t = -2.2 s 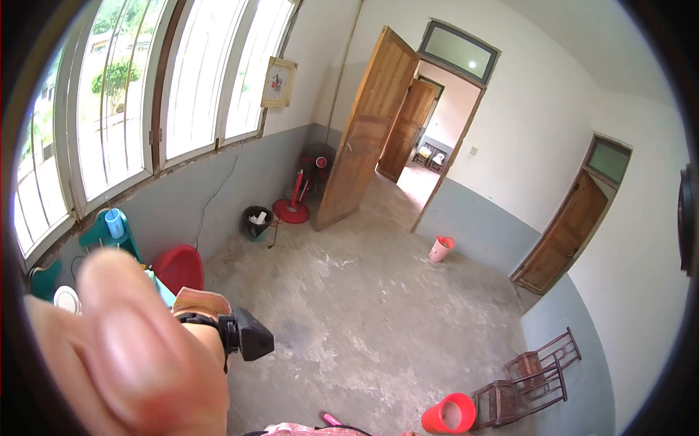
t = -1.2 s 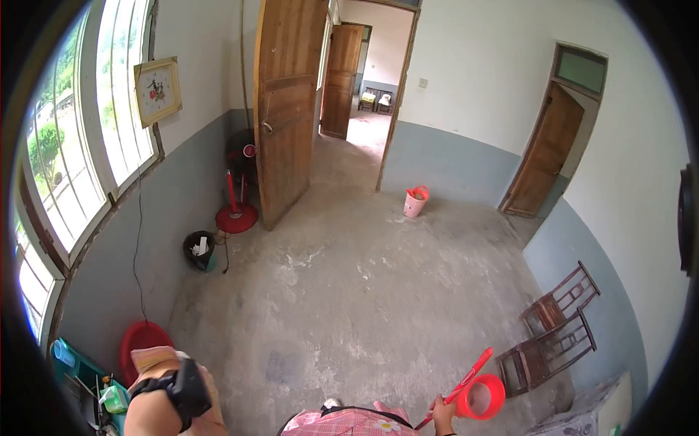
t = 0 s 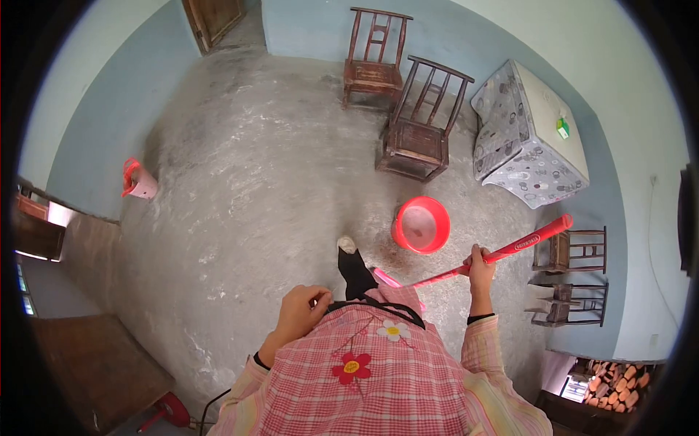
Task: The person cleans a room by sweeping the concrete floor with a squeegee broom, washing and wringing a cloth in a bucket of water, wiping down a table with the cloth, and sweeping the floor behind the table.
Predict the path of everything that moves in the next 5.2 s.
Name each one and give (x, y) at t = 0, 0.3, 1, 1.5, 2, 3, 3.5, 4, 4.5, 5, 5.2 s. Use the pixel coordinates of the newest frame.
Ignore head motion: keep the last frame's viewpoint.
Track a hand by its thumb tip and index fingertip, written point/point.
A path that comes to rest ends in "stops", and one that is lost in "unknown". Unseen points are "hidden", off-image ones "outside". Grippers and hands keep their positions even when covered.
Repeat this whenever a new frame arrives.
red-handled pink squeegee broom: (459, 271) (447, 209) (323, 98) (269, 46) (262, 32) (282, 49) (348, 30) (345, 43) (343, 56) (345, 66) (346, 64)
reddish-brown wooden chair: (374, 65) (374, 65) (374, 65) (374, 65) (374, 65) (374, 65) (374, 65) (374, 65) (380, 52) stops
left hand: (328, 295)/(326, 295) (334, 224)/(332, 223) (258, 125)/(261, 123) (213, 91)/(216, 90) (212, 59)/(216, 60) (248, 22)/(250, 24) (323, 8)/(327, 9) (361, 8)/(361, 7) (362, 14)/(361, 15) stops
right hand: (474, 246)/(470, 256) (456, 185)/(452, 196) (337, 70)/(335, 80) (273, 33)/(275, 42) (258, 31)/(260, 35) (285, 49)/(284, 48) (400, 7)/(397, 6) (446, 10)/(443, 8) (368, 60)/(366, 56) (346, 69)/(345, 66) (349, 66)/(347, 63)

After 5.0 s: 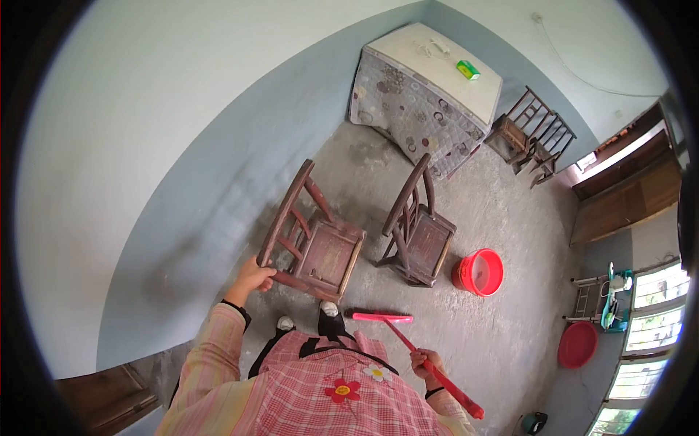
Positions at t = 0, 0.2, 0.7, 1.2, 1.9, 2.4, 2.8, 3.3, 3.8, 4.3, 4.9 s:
red-handled pink squeegee broom: (413, 349) (408, 347) (389, 354) (372, 354) (419, 375) (452, 344) (448, 339) (433, 331) (419, 316) (413, 296) (425, 287)
reddish-brown wooden chair: (313, 242) (315, 247) (249, 283) (220, 294) (244, 272) stops
dark brown wooden chair: (418, 230) (418, 230) (418, 230) (418, 230) (418, 230) (418, 230) (447, 207) (429, 193) (342, 186) (296, 201) (285, 208)
left hand: (274, 271)/(267, 264) (278, 282)/(273, 273) (208, 334)/(207, 323) (164, 323)/(156, 316) (256, 283)/(254, 266) (367, 218)/(352, 209) (396, 225)/(386, 222) (408, 217)/(403, 214) (305, 206)/(305, 199) (242, 193)/(233, 186) (223, 190)/(217, 190)
right hand: (418, 349)/(419, 352) (414, 345)/(414, 349) (394, 351)/(394, 355) (378, 352)/(377, 357) (418, 373)/(417, 378) (456, 345)/(456, 347) (451, 343)/(449, 343) (436, 338)/(434, 338) (421, 328)/(414, 329) (425, 315)/(421, 319) (431, 293)/(426, 296)

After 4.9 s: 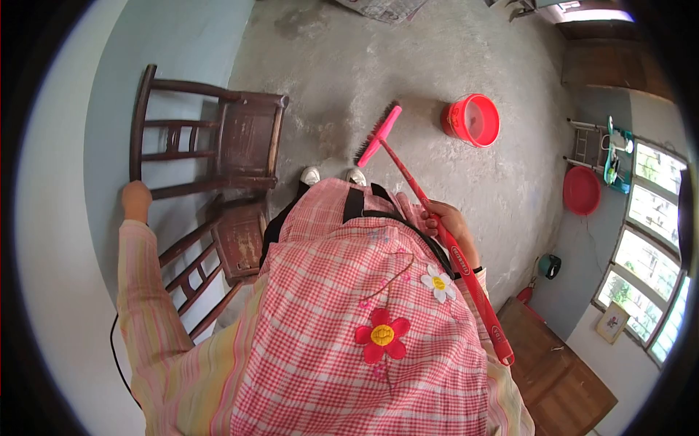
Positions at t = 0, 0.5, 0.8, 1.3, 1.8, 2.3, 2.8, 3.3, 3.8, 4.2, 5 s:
red-handled pink squeegee broom: (419, 194) (399, 156) (472, 104) (477, 50) outside (498, 28) (487, 18) (483, 46) (467, 58) (449, 43) (490, 69)
dark brown wooden chair: (222, 137) (214, 125) stops
grey patterned quilted table cover: (382, 9) (382, 9) (382, 9) (382, 9) (382, 9) (382, 9) (382, 9) outside outside outside outside
left hand: (145, 189)/(140, 192) (248, 222)/(244, 222) (295, 228)/(293, 227) (332, 195)/(326, 196) (292, 76)/(294, 83) (288, 89)/(287, 89) outside (427, 2)/(428, 1) outside outside outside
right hand: (428, 202)/(423, 206) (408, 152)/(410, 158) (477, 101)/(477, 106) (488, 58)/(482, 56) outside (495, 32)/(496, 32) (496, 25)/(499, 25) (502, 55)/(489, 55) (479, 64)/(467, 64) (453, 43)/(446, 42) (505, 79)/(494, 79)

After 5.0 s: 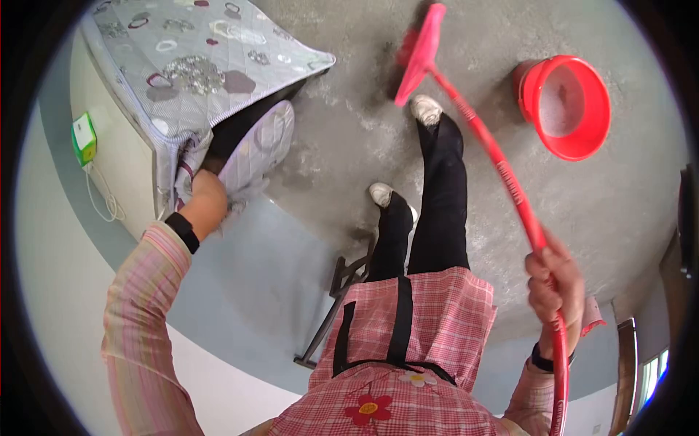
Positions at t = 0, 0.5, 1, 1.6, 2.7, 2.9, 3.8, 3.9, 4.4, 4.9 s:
red-handled pink squeegee broom: (511, 183) (510, 108) (510, 24) outside hidden hidden hidden hidden hidden hidden
grey patterned quilted table cover: (208, 93) (223, 82) (220, 43) (160, 18) outside (82, 54) stops
left hand: (214, 202)/(210, 194) (255, 181)/(252, 163) (173, 37)/(205, 22) unknown
right hand: (544, 249)/(529, 222) (524, 117)/(505, 108) (618, 108)/(564, 77) outside unknown

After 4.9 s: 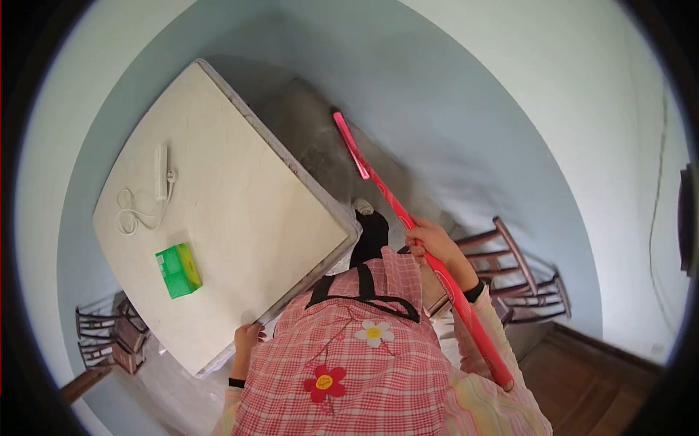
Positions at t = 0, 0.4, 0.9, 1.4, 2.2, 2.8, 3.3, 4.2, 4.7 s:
red-handled pink squeegee broom: (406, 220) (397, 140) (352, 121) (302, 104) (314, 97) (385, 116) (344, 113) (396, 173) (458, 222)
left hand: (261, 325)/(264, 328) (312, 329)/(310, 331) (315, 327)/(318, 326) (364, 342)/(365, 340) (348, 309)/(353, 309) (347, 298)/(351, 297) (364, 319)/(367, 318) (317, 341)/(319, 340) (328, 320)/(330, 320)
right hand: (407, 235)/(402, 223) (403, 150)/(393, 147) (360, 130)/(350, 123) (304, 109)/(304, 109) (318, 100)/(314, 101) (397, 113)/(391, 113) (351, 116)/(347, 113) (409, 183)/(405, 176) (476, 233)/(466, 224)

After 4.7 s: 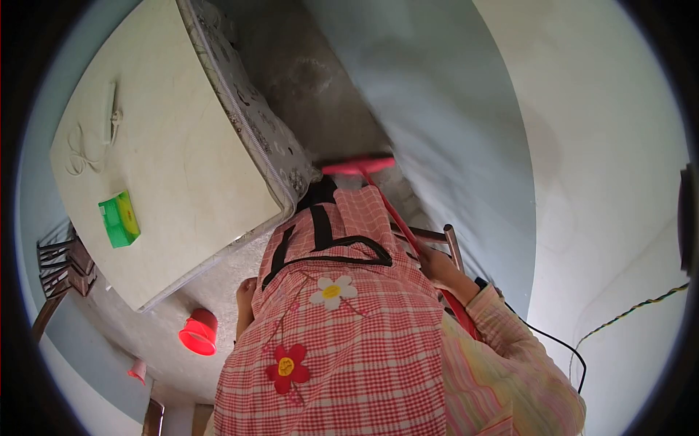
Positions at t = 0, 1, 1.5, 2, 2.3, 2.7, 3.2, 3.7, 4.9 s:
red-handled pink squeegee broom: (406, 231) (336, 164) (281, 185) (311, 178) (272, 222) (231, 274) (197, 323) (167, 347) (125, 364)
left hand: (254, 280)/(257, 279) (256, 273)/(258, 272) (284, 302)/(285, 300) (295, 306)/(292, 305) (280, 333)/(279, 330) (287, 364)/(287, 360) (270, 360)/(275, 358) (252, 367)/(255, 364) (196, 365)/(197, 362)
right hand: (419, 251)/(414, 236) (416, 227)/(405, 221) (386, 203)/(385, 212) (390, 197)/(390, 199) (370, 210)/(372, 213) (282, 308)/(288, 294) (198, 323)/(200, 324) (164, 344)/(167, 345) (124, 365)/(124, 363)

